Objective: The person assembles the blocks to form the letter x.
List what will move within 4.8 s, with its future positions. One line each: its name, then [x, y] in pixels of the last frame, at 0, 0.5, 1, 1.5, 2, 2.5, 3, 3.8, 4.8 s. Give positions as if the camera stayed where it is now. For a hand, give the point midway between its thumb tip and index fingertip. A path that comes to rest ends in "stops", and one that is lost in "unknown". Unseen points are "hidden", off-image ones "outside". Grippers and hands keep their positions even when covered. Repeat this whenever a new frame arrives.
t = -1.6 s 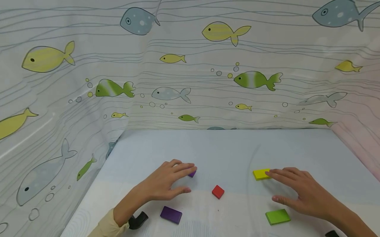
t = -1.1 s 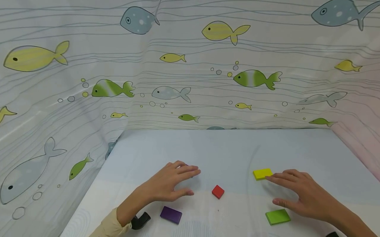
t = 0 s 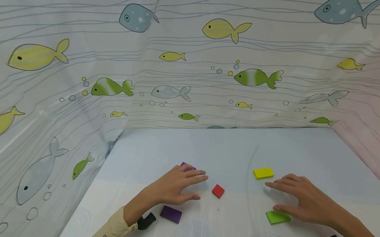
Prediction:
left hand: [201, 189] [204, 191] [207, 195] [209, 197] [211, 200] [211, 200] [212, 202] stops
right hand: [266, 200] [267, 202] [266, 205] [267, 209] [269, 213] [270, 216] [272, 217] [274, 220] [273, 222]

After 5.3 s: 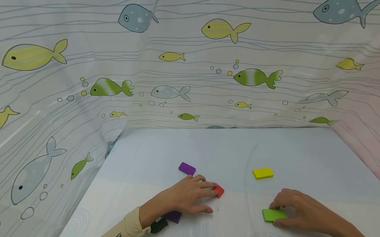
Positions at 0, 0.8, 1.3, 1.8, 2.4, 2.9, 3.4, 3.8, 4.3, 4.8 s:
green rectangular block: [274, 215] [269, 207] [264, 202] [260, 200] [255, 199] [252, 198] [246, 197] [243, 197] [239, 196] [235, 197]
right hand: [270, 219] [264, 211] [259, 207] [255, 205] [250, 205] [246, 204] [241, 202] [238, 201] [234, 200] [230, 201]

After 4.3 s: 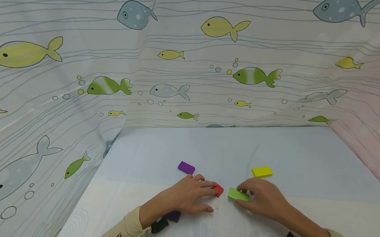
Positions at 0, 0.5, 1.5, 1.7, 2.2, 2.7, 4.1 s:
green rectangular block: [239, 195] [235, 196] [230, 197] stops
right hand: [234, 199] [230, 200] [225, 203] [225, 203] [224, 203] [223, 200] [219, 205]

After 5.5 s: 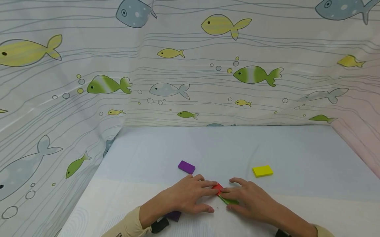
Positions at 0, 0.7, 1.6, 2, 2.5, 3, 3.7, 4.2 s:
left hand: [214, 202] [204, 202] [185, 211] [179, 215] [174, 218] [172, 220] [172, 219] [175, 216]

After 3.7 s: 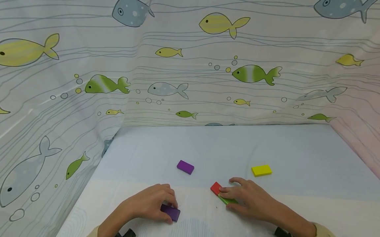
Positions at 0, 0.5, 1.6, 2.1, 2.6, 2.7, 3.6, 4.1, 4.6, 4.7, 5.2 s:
dark purple rectangular block: [170, 212] [172, 210] [184, 203] [190, 201] [195, 199] [196, 197] [203, 194] [206, 194] stops
left hand: [171, 219] [173, 216] [185, 207] [190, 205] [195, 203] [196, 201] [203, 197] [205, 198] stops

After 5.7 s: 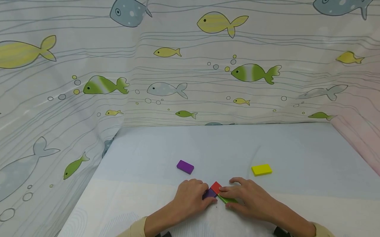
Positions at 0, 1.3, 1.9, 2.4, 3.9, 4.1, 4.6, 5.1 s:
right hand: [220, 202] [219, 202] [219, 201] [218, 201] [226, 189] [231, 186] [240, 178] [247, 172]

